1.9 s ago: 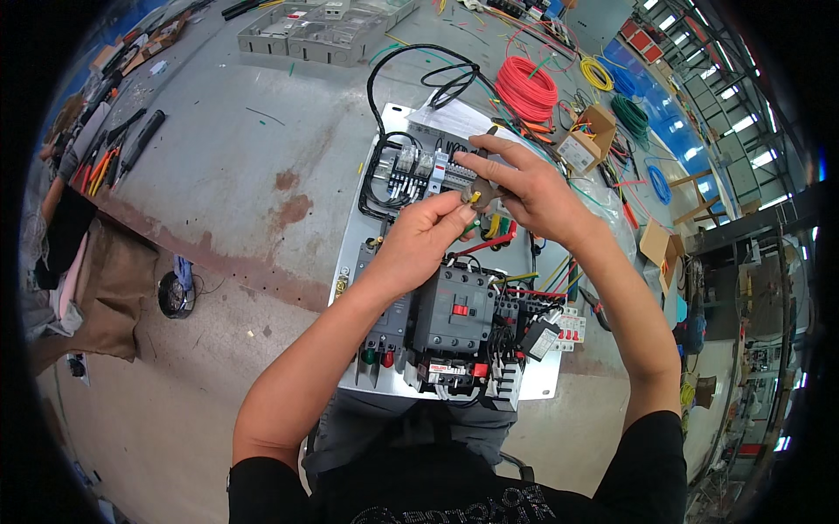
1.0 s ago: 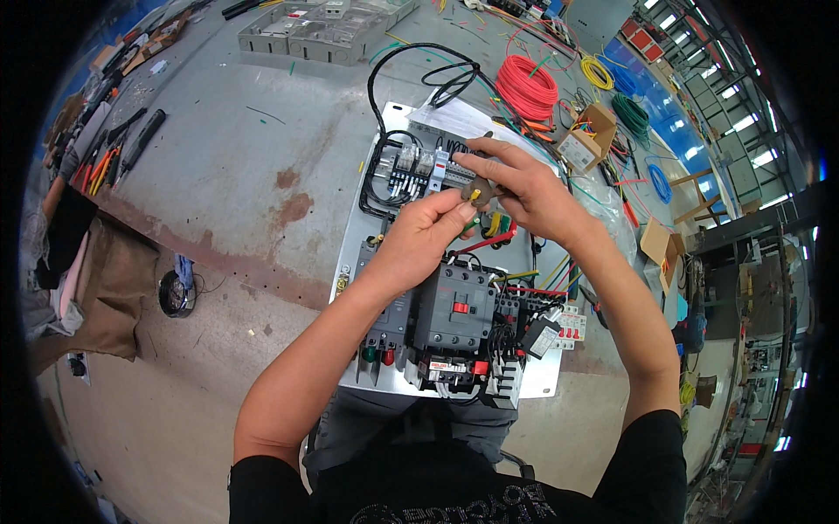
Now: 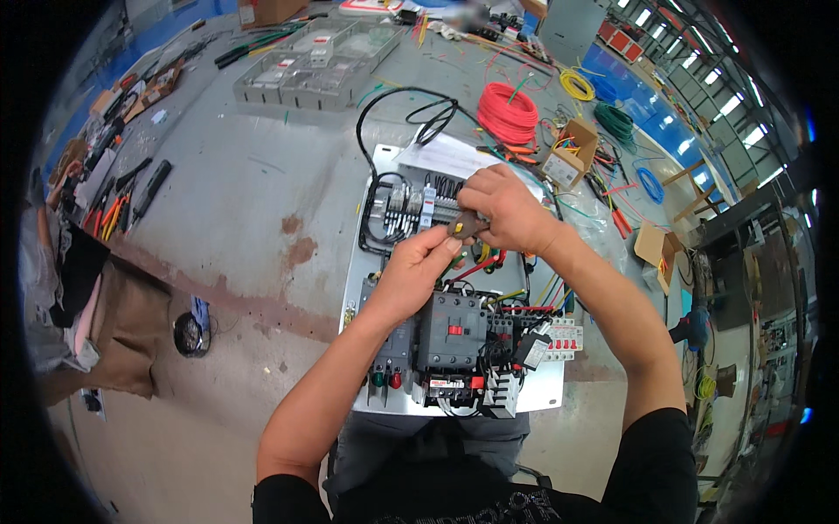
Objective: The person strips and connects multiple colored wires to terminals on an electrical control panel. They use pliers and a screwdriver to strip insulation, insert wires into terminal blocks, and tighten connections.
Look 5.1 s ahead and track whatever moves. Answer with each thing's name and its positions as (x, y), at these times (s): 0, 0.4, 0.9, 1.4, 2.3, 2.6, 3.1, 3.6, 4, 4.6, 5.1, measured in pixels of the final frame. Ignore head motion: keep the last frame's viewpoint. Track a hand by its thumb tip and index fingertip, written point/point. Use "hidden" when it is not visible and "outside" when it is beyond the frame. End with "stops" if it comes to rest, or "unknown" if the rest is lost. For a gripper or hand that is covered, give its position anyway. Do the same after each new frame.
black-handled cable cutters: (471, 224) (472, 223) (418, 273) (481, 214) (467, 214) (609, 128) (551, 231) (575, 225) (683, 199) (552, 223) (471, 212)
thick yellow wire: (456, 232) (449, 219) (452, 215) (454, 210) (446, 212) (443, 212) (426, 223) (407, 234) stops
left hand: (457, 242)/(468, 242) (452, 229)/(463, 233) (454, 229)/(450, 226) (461, 221)/(462, 234) (451, 220)/(459, 231) (449, 221)/(459, 228) (437, 218)/(445, 222) (125, 181)/(155, 158) (245, 305)/(243, 326) (450, 260)/(441, 239) (458, 229)/(465, 227)
right hand: (477, 226)/(474, 211) (494, 247)/(489, 211) (399, 259)/(455, 238) (508, 247)/(487, 209) (474, 223)/(473, 206) (598, 111)/(583, 101) (541, 238)/(534, 228) (563, 226)/(555, 217) (674, 192)/(659, 170) (549, 235)/(545, 199) (491, 219)/(460, 184)

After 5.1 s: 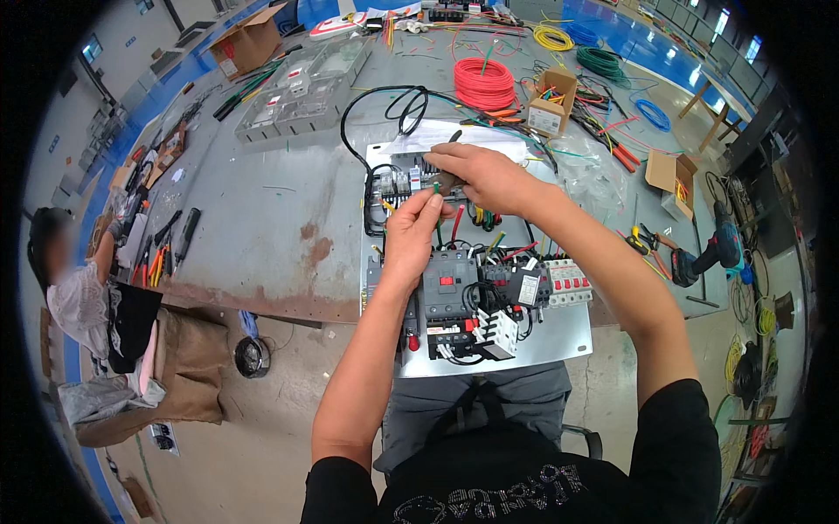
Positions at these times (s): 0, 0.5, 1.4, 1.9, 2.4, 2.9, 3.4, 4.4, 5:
thick green wire: (438, 223) (436, 226) (434, 223) (442, 196) (442, 195) (441, 194) (442, 195) (441, 194) (434, 227)
right hand: (470, 181)/(430, 158) (464, 182)/(420, 162) (462, 178)/(428, 162) (462, 180)/(432, 170) (458, 179)/(423, 168) (460, 178)/(425, 169) (460, 182)/(427, 171) (455, 181)/(425, 170) (450, 173)/(424, 163)

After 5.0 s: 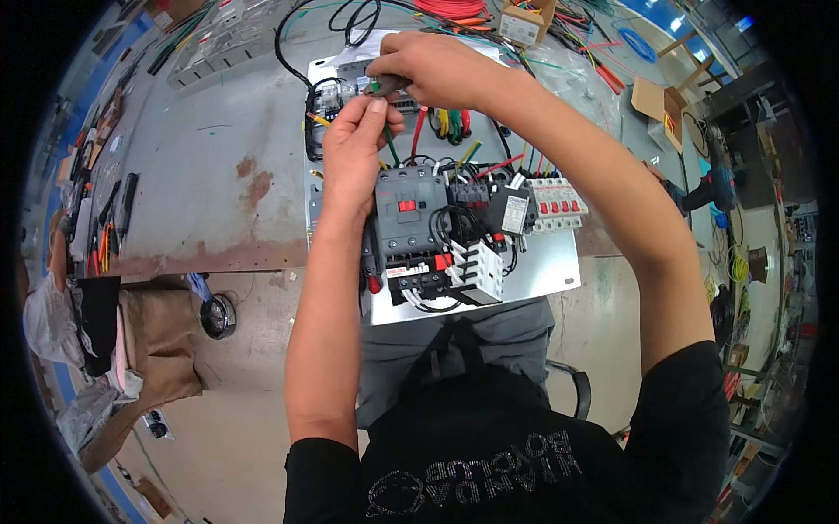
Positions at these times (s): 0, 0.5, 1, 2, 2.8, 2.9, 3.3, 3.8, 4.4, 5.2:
black-handled cable cutters: (391, 83) (394, 84) (403, 85) (417, 83) (422, 79) (412, 83) (423, 83) (420, 82) (416, 80) (431, 110)
thick green wire: (391, 141) (393, 142) (393, 140) (399, 87) stops
left hand: (381, 99)/(397, 100) (385, 102)/(400, 100) (392, 102)/(408, 101) (399, 97)/(412, 99) (403, 92)/(414, 95) (397, 92)/(408, 98) (398, 94)/(409, 97) (398, 94)/(411, 97) (402, 95)/(416, 100) (397, 97)/(405, 99)
right hand: (409, 79)/(376, 70) (410, 78)/(370, 70) (414, 79)/(367, 72) (440, 94)/(418, 76) (450, 94)/(421, 72) (441, 93)/(420, 74) (440, 104)/(420, 97) (436, 91)/(397, 71) (418, 79)/(371, 70) (406, 124)/(423, 114)

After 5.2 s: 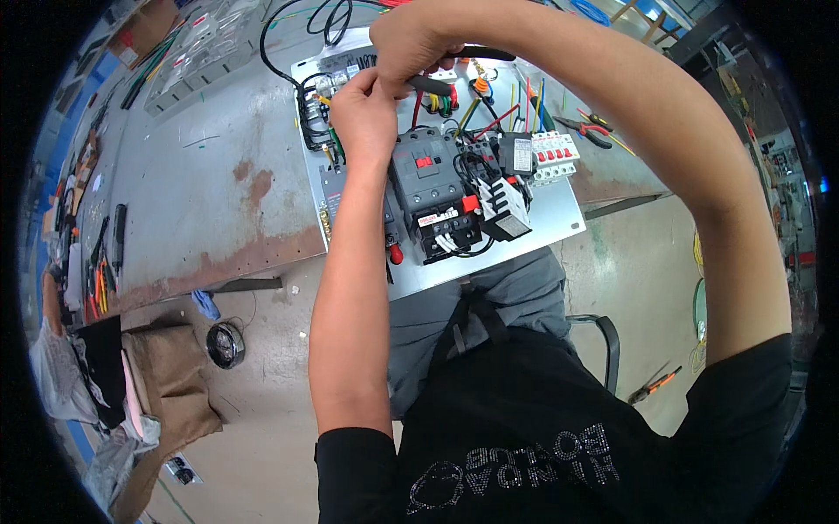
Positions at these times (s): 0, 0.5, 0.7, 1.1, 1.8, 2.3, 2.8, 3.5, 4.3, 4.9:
black-handled cable cutters: (427, 81) (398, 63) (408, 70) (408, 29) (537, 67) (536, 71) (538, 73) (539, 75) (534, 21) (375, 59)
thick yellow wire: (325, 101) (325, 101) (325, 101) (325, 101) (325, 101) (325, 101) (325, 101) (325, 101) (371, 117) (376, 109)
thick green wire: (391, 65) (392, 65) (399, 70) (396, 126) (396, 119) (394, 110) (404, 109) (397, 109) stops
left hand: (390, 78)/(396, 80) (399, 73)/(411, 78) (401, 79)/(414, 87) (393, 78)/(402, 80) (385, 86)/(382, 78) (365, 88)/(357, 96) (378, 82)/(367, 84) (359, 83)/(355, 82) (352, 102)/(338, 105) (365, 81)/(370, 89)
right hand: (407, 95)/(420, 86) (390, 68)/(374, 52) (400, 82)/(389, 65) (416, 42)/(406, 38) (520, 69)/(512, 66) (513, 73)/(508, 77) (516, 74)/(508, 81) (516, 77)/(508, 80) (516, 33)/(503, 25) (403, 58)/(368, 49)

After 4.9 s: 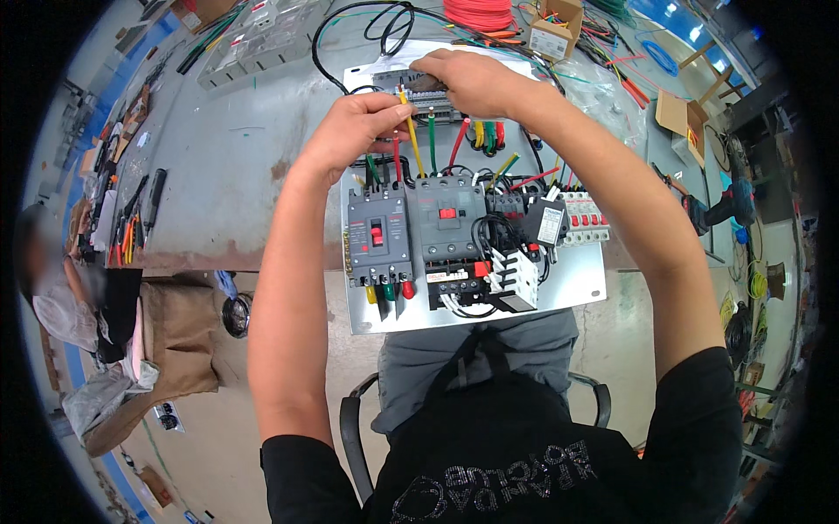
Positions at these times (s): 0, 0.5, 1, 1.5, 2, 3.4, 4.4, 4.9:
black-handled cable cutters: (425, 81) (420, 90) (422, 95) (425, 94) (432, 96) (428, 93) (425, 96) outside
left hand: (408, 107)/(413, 114) (410, 108)/(425, 110) (414, 111)/(433, 112) (415, 114)/(433, 115) stops
right hand: (453, 85)/(419, 68) (428, 97)/(381, 70) (434, 102)/(385, 78) (430, 94)/(403, 77) (453, 103)/(435, 83) (435, 96)/(417, 81) (445, 95)/(424, 79) outside

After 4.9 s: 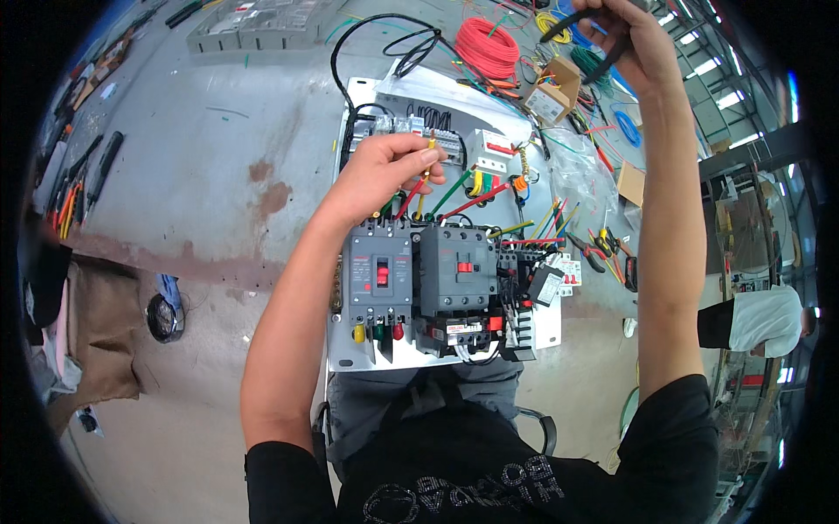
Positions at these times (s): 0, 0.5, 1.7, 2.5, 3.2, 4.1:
black-handled cable cutters: (596, 26) (589, 161) (478, 127) (464, 140) (474, 143) (488, 167)
thick yellow wire: (425, 183) (417, 162) stops
thick red wire: (477, 199) (477, 199) (453, 173) (463, 171) (468, 176) (457, 178)
left hand: (434, 151)/(441, 158) (468, 218)/(459, 192) (457, 151)/(458, 150) (466, 159)/(470, 162) (473, 163)/(479, 166) (464, 157)/(469, 159)
right hand: outside (576, 151)/(561, 155) (505, 143)/(485, 107) (475, 138)/(453, 106) (472, 144)/(477, 128) (478, 207)/(516, 192)

